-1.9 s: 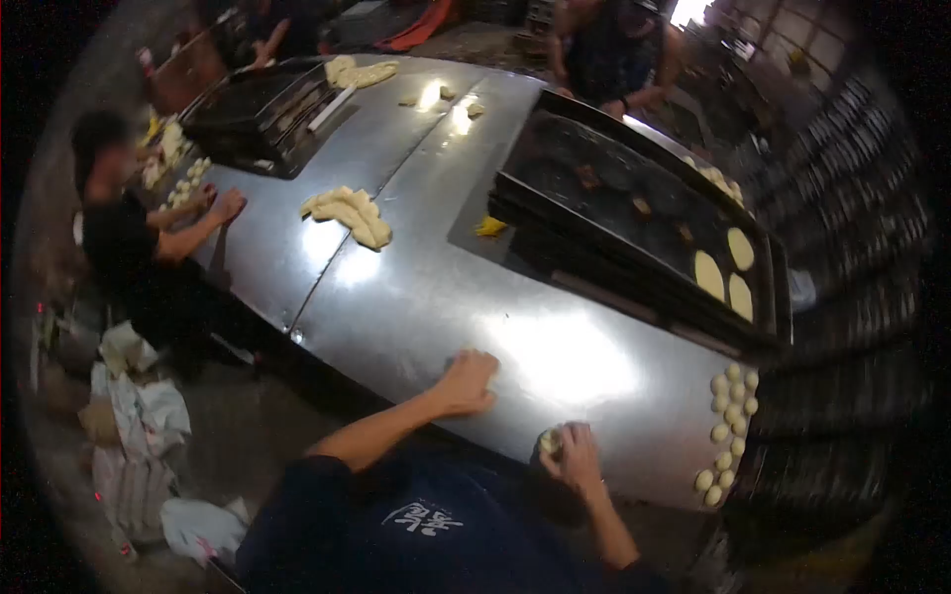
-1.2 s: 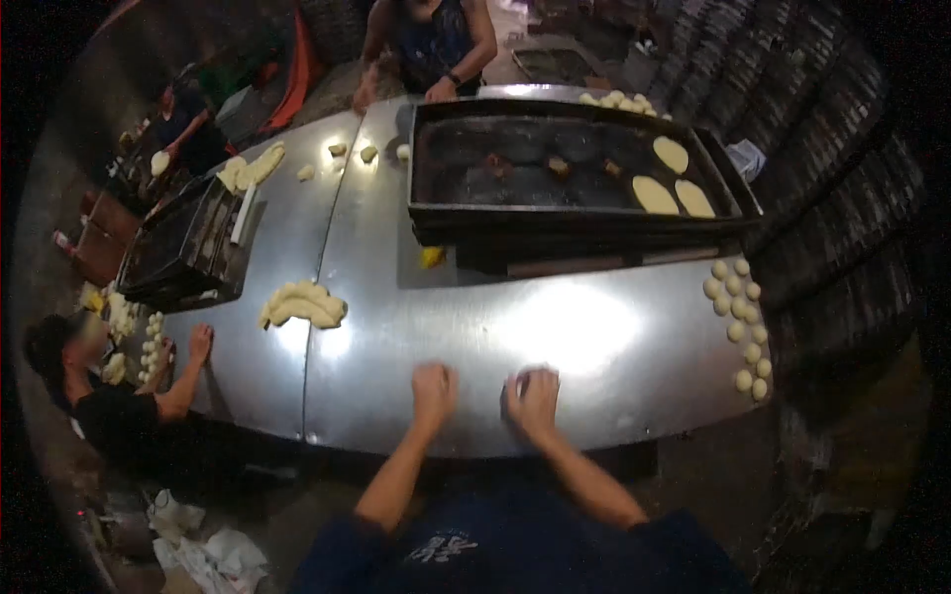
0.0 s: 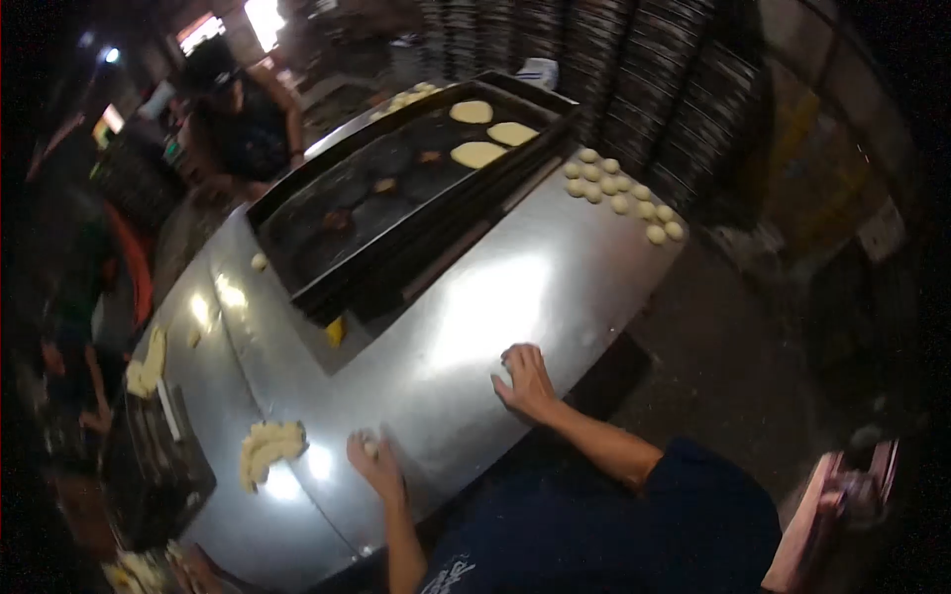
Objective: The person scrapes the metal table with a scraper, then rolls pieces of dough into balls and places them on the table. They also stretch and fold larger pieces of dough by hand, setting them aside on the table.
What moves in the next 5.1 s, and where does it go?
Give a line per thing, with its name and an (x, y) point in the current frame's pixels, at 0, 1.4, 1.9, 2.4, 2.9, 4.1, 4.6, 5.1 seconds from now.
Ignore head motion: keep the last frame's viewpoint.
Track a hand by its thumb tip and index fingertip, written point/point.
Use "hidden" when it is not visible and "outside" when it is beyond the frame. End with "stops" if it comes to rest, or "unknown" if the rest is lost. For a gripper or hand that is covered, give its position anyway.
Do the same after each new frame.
long lumpy dough strip: (270, 445) (270, 445) (262, 451) (294, 460) (409, 429) hidden hidden hidden
small dough ball: hidden hidden hidden hidden hidden hidden (442, 515) (410, 502)
small dough ball: hidden hidden hidden hidden hidden hidden (429, 396) (470, 399)
left hand: (373, 439)/(355, 434) (375, 441)/(347, 451) (284, 438)/(286, 444) (326, 471)/(324, 479) (439, 492)/(427, 499) unknown
right hand: (507, 367)/(513, 355) (476, 358)/(466, 349) (293, 432)/(296, 418) (325, 439)/(326, 430) (458, 344)/(456, 340) unknown

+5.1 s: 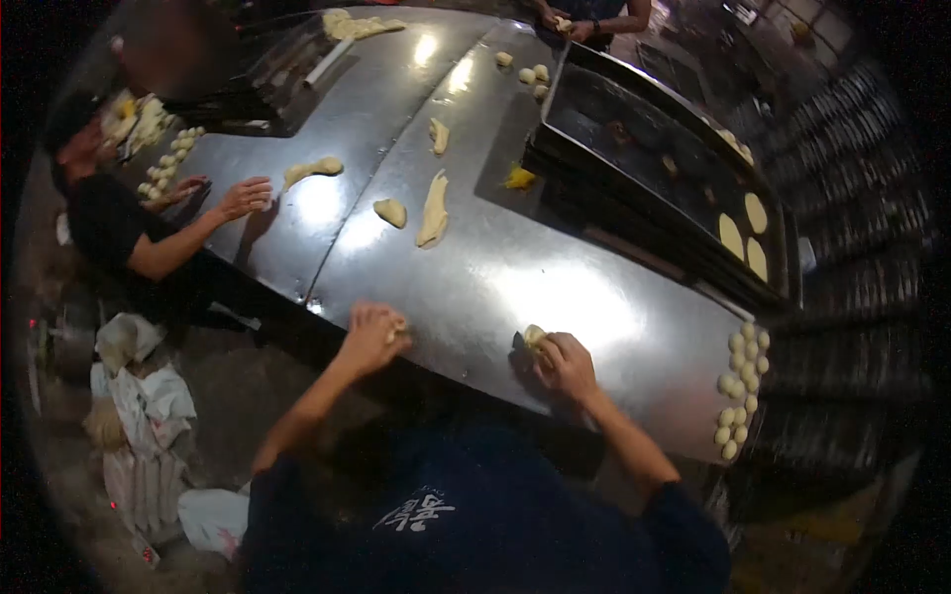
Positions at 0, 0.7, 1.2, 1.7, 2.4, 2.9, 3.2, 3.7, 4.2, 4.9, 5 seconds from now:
small dough ball: (395, 330) (377, 283) (366, 254) (373, 269) (713, 307) stops
small dough ball: (536, 342) (514, 347) (598, 353) (656, 388) (731, 433) hidden hidden hidden hidden hidden hidden
small dough piece: (438, 135) (438, 135) (438, 135) (438, 135) (438, 135) (438, 135) (438, 135) (445, 124) (439, 298) (422, 295) (419, 294)
small dough piece: (432, 212) (432, 212) (432, 212) (432, 212) (432, 212) (432, 212) (434, 204) (447, 192) (555, 366) hidden hidden
left hand: (407, 329)/(397, 312) (427, 305)/(421, 298) (382, 255)/(377, 253) (388, 257)/(375, 248) (706, 339)/(717, 317) (465, 300)/(453, 271) (386, 202)/(372, 188) (454, 131)/(453, 122) (456, 301)/(447, 287) (464, 330)/(458, 326) (443, 289)/(435, 289)
right hand: (543, 338)/(551, 326) (517, 332)/(524, 333) (586, 347)/(591, 352) (582, 359)/(594, 359) (728, 435)/(743, 436) (582, 322)/(600, 303) (419, 231)/(445, 191) (433, 186)/(438, 181) (554, 356)/(562, 351) (523, 351)/(533, 345) (544, 320)/(552, 317)

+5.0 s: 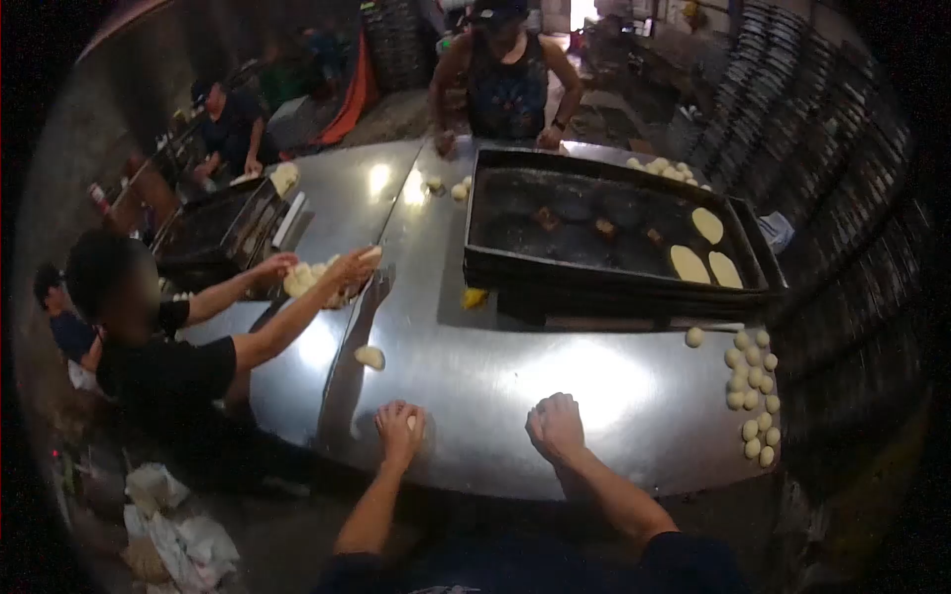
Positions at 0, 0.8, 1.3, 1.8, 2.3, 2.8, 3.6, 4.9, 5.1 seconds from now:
small dough ball: (694, 337) (694, 337) (694, 337) (708, 342) (722, 347) (706, 353) stops
small dough piece: (412, 423) (406, 395) (437, 349) (582, 345) (693, 337) stops
small dough piece: hidden hidden (578, 405) (658, 495) (682, 512) (740, 431) hidden hidden hidden
small dough lump: (370, 356) (370, 356) (370, 356) hidden hidden hidden (365, 356) (586, 432) hidden
large lumpy dough mass: (315, 278) (315, 278) (315, 278) (315, 278) (315, 278) (315, 278) (259, 367) (276, 373) (276, 373)
left hand: (429, 415)/(423, 416) (421, 395)/(415, 392) (460, 356)/(447, 334) (736, 362)/(734, 355) (740, 366)/(738, 356) (636, 440)/(645, 407) (309, 350)/(295, 347) (540, 450)/(531, 446) (505, 416)/(498, 416)
right hand: (526, 418)/(534, 413) (548, 421)/(551, 430) (577, 404)/(585, 407) (661, 494)/(668, 491) (689, 508)/(696, 506) (738, 432)/(753, 428) (375, 373)/(370, 342) (577, 431)/(583, 429) (568, 438)/(573, 437)

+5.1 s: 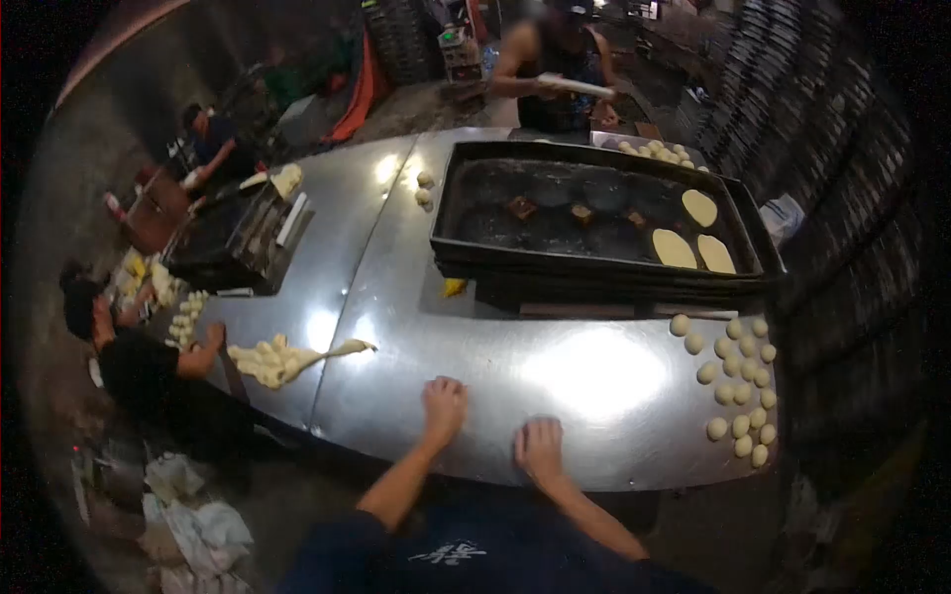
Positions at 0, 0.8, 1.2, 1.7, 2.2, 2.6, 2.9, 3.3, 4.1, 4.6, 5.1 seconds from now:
small dough ball: hidden (443, 361) (435, 365) (683, 397) hidden hidden hidden hidden hidden hidden hidden
small dough piece: hidden hidden hidden hidden hidden hidden hidden hidden (335, 337) (348, 364) (394, 406)
left hand: (478, 401)/(472, 401) (450, 372)/(446, 371) (446, 361)/(439, 361) (685, 401)/(690, 382) (522, 433)/(517, 402) (323, 372)/(311, 355) (315, 366)/(314, 359) (373, 393)/(368, 381) (323, 321)/(326, 316) (336, 344)/(341, 348) (393, 394)/(394, 396)
right hand: (535, 425)/(540, 424) (528, 404)/(532, 406) (546, 412)/(561, 408) (736, 480)/(751, 481) (604, 479)/(618, 459) (404, 393)/(390, 367) (344, 359)/(340, 347) (461, 402)/(464, 400) (438, 393)/(439, 339) (400, 397)/(396, 396) (519, 454)/(522, 435)

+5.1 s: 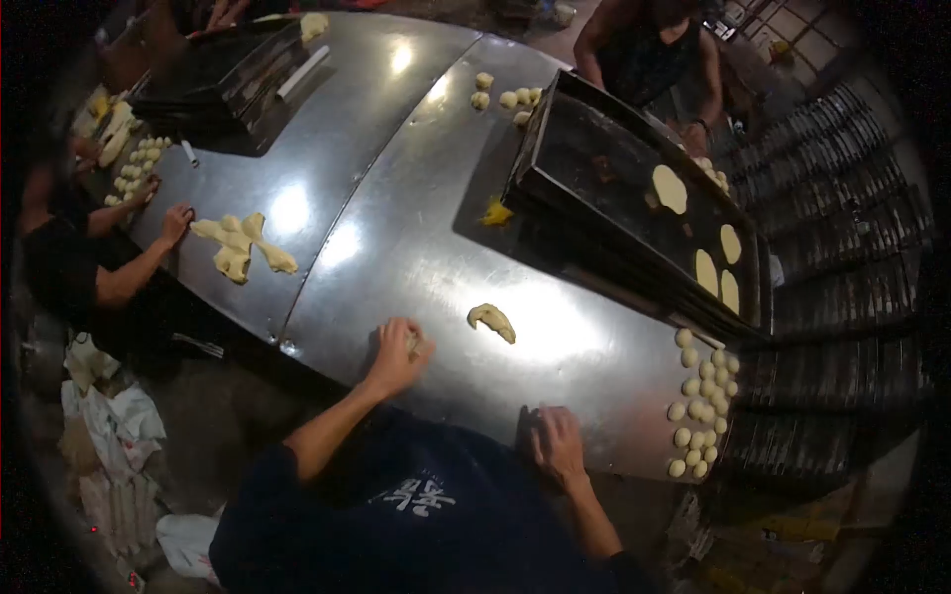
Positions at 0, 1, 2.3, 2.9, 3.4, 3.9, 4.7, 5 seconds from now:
small dough piece: (410, 343) (391, 295) (642, 384) hidden hidden hidden hidden hidden
small dough ball: hidden (572, 374) (677, 473) hidden hidden hidden hidden hidden
small dough piece: (492, 319) (492, 319) (492, 319) (492, 319) (462, 282) hidden hidden (542, 391)
small dough ball: hidden hidden hidden hidden hidden hidden (384, 320) (406, 338)
left hand: (413, 328)/(410, 329) (408, 301)/(399, 303) (636, 392)/(645, 372) (521, 428)/(528, 393) (278, 257)/(253, 249) (431, 314)/(419, 303) (406, 312)/(396, 311) (421, 326)/(413, 322)
right hand: (540, 424)/(551, 407) (566, 371)/(569, 375) (670, 467)/(682, 470) (584, 459)/(598, 443) (441, 285)/(454, 277) (493, 334)/(501, 333) (546, 360)/(553, 358) (544, 374)/(550, 375)

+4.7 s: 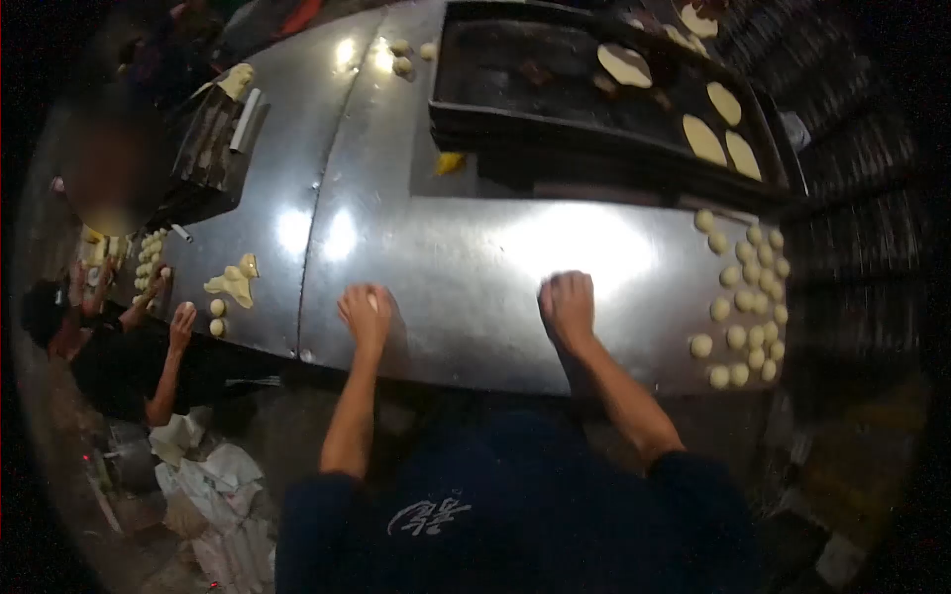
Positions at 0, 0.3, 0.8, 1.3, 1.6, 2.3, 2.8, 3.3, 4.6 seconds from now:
small dough piece: hidden (548, 324) (600, 303) (662, 316) (719, 284) (686, 248) stops
small dough ball: (371, 301) (395, 312) (354, 274) (402, 252) (720, 226) hidden hidden hidden hidden
left hand: (388, 288)/(381, 290) (405, 295)/(398, 294) (373, 269)/(365, 271) (422, 239)/(399, 224) (723, 236)/(734, 218) (387, 301)/(365, 279) (216, 293)/(205, 286) (231, 280)/(224, 274) (396, 277)/(391, 279)
right hand: (542, 289)/(549, 285) (542, 305)/(549, 304) (587, 295)/(594, 299) (658, 314)/(675, 313) (712, 287)/(729, 285) (589, 328)/(607, 300) (260, 287)/(251, 267) (236, 285)/(238, 273) (501, 304)/(507, 299)

